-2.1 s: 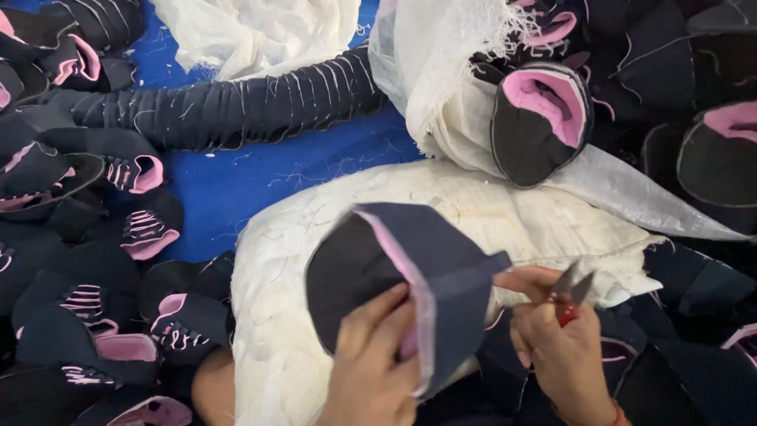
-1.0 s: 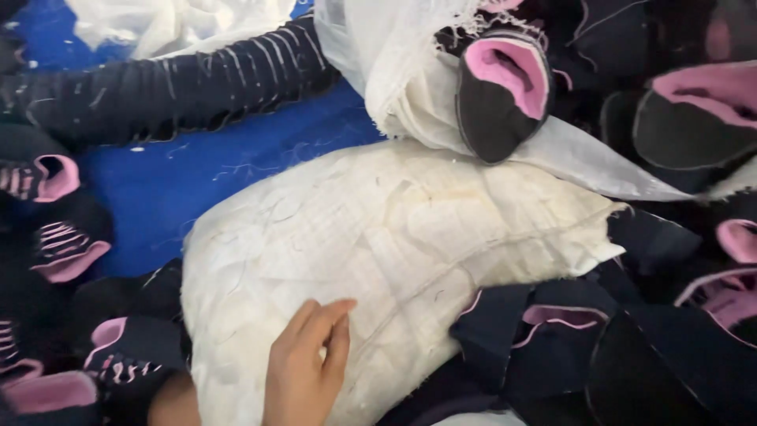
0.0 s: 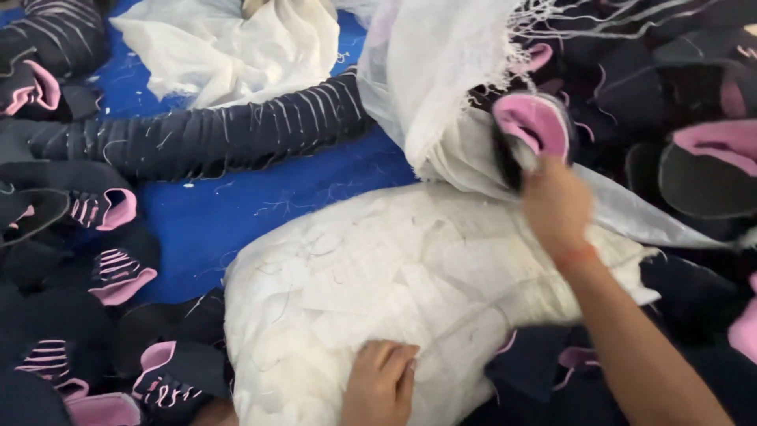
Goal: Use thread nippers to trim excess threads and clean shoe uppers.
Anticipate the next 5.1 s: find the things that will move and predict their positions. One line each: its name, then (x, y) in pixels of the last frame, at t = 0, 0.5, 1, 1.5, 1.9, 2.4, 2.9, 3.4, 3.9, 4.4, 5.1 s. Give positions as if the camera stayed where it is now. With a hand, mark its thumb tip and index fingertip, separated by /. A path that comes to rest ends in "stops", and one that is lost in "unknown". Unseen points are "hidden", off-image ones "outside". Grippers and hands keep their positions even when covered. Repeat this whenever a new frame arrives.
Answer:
red-handled thread nippers: hidden (523, 380) (456, 332) (458, 340) (460, 327) (442, 317) (442, 313) (436, 315) (444, 314) (409, 306) (429, 300)
navy shoe upper with pink lining: (531, 137) (418, 343) (404, 341) (415, 340) (415, 341) (412, 342) (412, 345) (411, 345) (409, 342) (409, 345) (411, 351)
left hand: (410, 365)/(413, 351) (378, 328)/(365, 300) (374, 318)/(364, 284) (437, 317)/(430, 307) (419, 313)/(414, 317) (421, 320)/(415, 322) (418, 324)/(416, 324) (419, 323)/(415, 324) (331, 325)/(336, 330) (376, 338)/(374, 323) (400, 350)/(381, 325)
right hand: (531, 175)/(538, 173) (493, 380)/(496, 356) (441, 343)/(445, 321) (444, 356)/(453, 333) (461, 345)/(464, 312) (466, 334)/(448, 305) (457, 330)/(454, 306) (457, 331)/(456, 312) (457, 326)/(457, 306) (398, 323)/(400, 292) (411, 322)/(409, 303)

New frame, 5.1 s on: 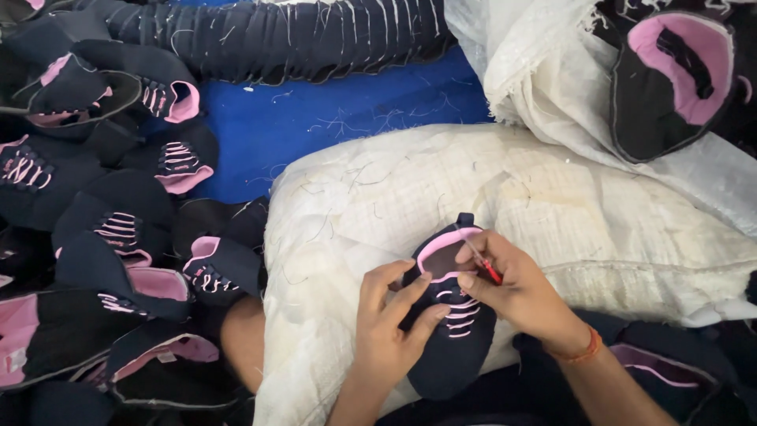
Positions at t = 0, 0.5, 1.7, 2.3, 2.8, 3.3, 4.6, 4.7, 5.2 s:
red-handled thread nippers: (484, 263) (516, 250) (469, 309) (464, 300) (495, 290) (456, 304) (555, 271) (580, 299) (528, 334)
navy shoe upper with pink lining: (453, 310) (466, 283) (446, 286) (457, 294) (443, 295) (450, 298) (474, 315) (483, 312) (446, 261)
left hand: (441, 307)/(426, 277) (474, 315)/(438, 261) (434, 302)/(416, 266) (450, 309)/(431, 274) (446, 304)/(423, 275) (441, 312)/(425, 276) (457, 344)/(425, 276) (451, 342)/(426, 284) (446, 318)/(424, 268)
right hand: (459, 281)/(460, 260) (483, 268)/(488, 252) (467, 336)/(479, 289) (456, 319)/(475, 285) (494, 300)/(505, 288) (458, 328)/(474, 299) (535, 297)/(524, 262) (542, 331)/(542, 265) (491, 341)/(501, 290)

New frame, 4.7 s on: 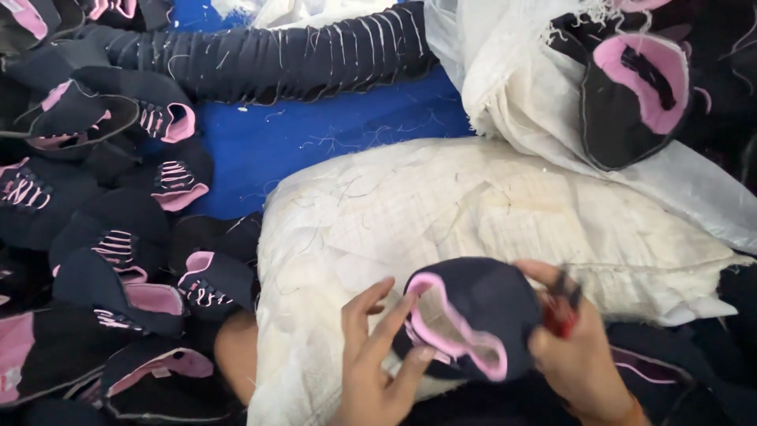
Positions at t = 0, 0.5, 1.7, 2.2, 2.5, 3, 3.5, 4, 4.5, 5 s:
red-handled thread nippers: (561, 303) (514, 340) hidden (537, 304) (533, 310) (512, 343) (527, 302) (525, 311) (537, 310) (502, 311)
navy shoe upper with pink lining: (468, 319) (432, 271) (481, 338) (468, 315) (473, 319) (469, 310) (486, 309) stops
left hand: (438, 350)/(412, 294) (432, 326)/(410, 278) (432, 357)/(409, 301) (436, 385)/(437, 374) (454, 338)/(457, 311) (462, 306)/(463, 291) (479, 322)/(479, 307) (456, 333)/(453, 314) (448, 298)/(453, 268) (464, 295)/(467, 278)
right hand: (525, 335)/(524, 272) (479, 348)/(486, 297) (545, 349)/(538, 331) (497, 303)/(517, 270) (497, 306)/(512, 274) (493, 343)/(495, 326) (519, 298)/(514, 273) (506, 295)/(494, 280) (517, 301)/(502, 284) (495, 326)/(515, 304)

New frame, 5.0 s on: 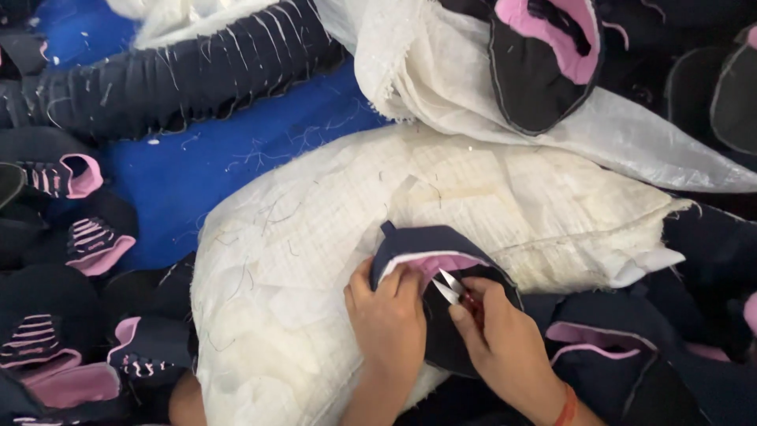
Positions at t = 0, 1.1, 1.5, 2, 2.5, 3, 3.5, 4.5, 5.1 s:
red-handled thread nippers: (459, 295) (447, 300) (440, 300) (435, 294) (445, 310) (468, 279) (467, 278) (469, 271) (507, 297)
navy shoe upper with pink lining: (444, 296) (442, 298) (438, 295) (438, 293) (440, 295) (438, 297) (448, 296) (448, 296) (399, 323)
left hand: (417, 289)/(416, 270) (409, 293)/(408, 270) (409, 297)/(414, 280) (407, 292)/(410, 281) (406, 328)/(410, 329) (425, 338)/(423, 321) (457, 315)/(440, 285) (457, 312)/(440, 284) (428, 315)/(419, 308)
right hand: (454, 312)/(470, 285) (449, 321)/(460, 297) (445, 323)/(460, 302) (438, 314)/(452, 296) (446, 317)/(456, 297) (464, 304)/(479, 284) (473, 292)/(480, 274) (472, 285)/(479, 262) (471, 321)/(501, 279)

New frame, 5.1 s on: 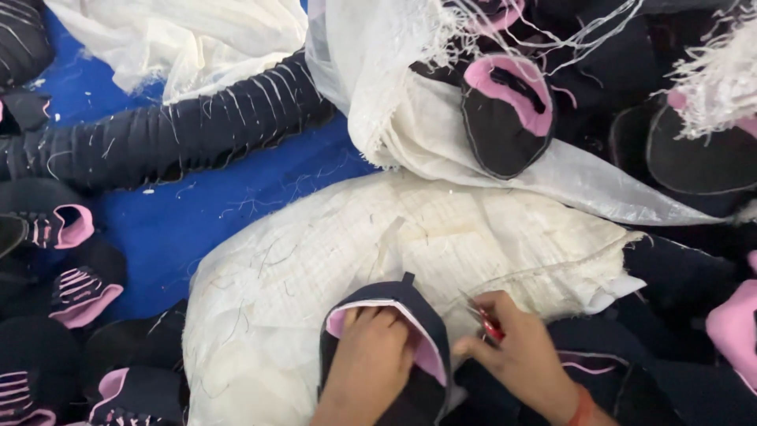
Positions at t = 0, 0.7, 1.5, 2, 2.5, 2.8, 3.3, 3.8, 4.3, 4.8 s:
red-handled thread nippers: (486, 322) (435, 315) (442, 304) (441, 410) (441, 343) (444, 335) (436, 334) (440, 333) (439, 331) (435, 343)
navy shoe upper with pink lining: (386, 349) (382, 356) (410, 363) (415, 357) (409, 354) stops
left hand: (413, 340)/(404, 334) (394, 340)/(385, 326) (406, 349)/(394, 329) (416, 329)/(413, 314) (413, 332)/(418, 322) stops
right hand: (454, 347)/(481, 305) (421, 320)/(429, 296) (432, 314)/(442, 294) (449, 395)/(431, 355) (449, 367)/(447, 331) (447, 355)/(456, 326) (441, 353)/(442, 317) (444, 353)/(449, 320) (443, 347)/(449, 325) (438, 362)/(446, 327)

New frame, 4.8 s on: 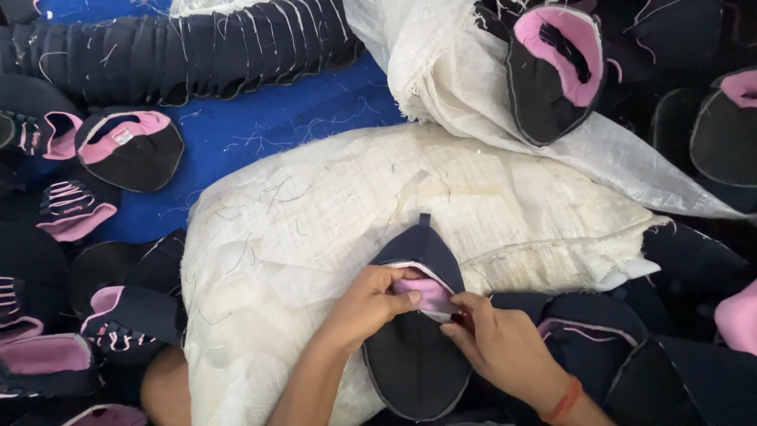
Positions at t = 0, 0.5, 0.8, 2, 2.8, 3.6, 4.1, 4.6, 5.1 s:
red-handled thread nippers: (445, 312) (447, 311) (463, 305) hidden hidden outside outside (614, 316) (489, 341)
navy shoe upper with pink lining: (418, 322) (418, 324) (422, 324) hidden outside hidden hidden hidden hidden
navy shoe upper with pink lining: (725, 130) (725, 130) (725, 130) (725, 130) (725, 130) (736, 148) (502, 242) (391, 284) (417, 307)
left hand: (423, 299)/(433, 292) (424, 299)/(432, 294) (425, 299)/(430, 295) outside/(743, 348) outside (507, 338)/(513, 313) (528, 350)/(535, 326) unknown
right hand: (446, 332)/(458, 298) (446, 328)/(466, 303) (459, 323)/(479, 300) unknown

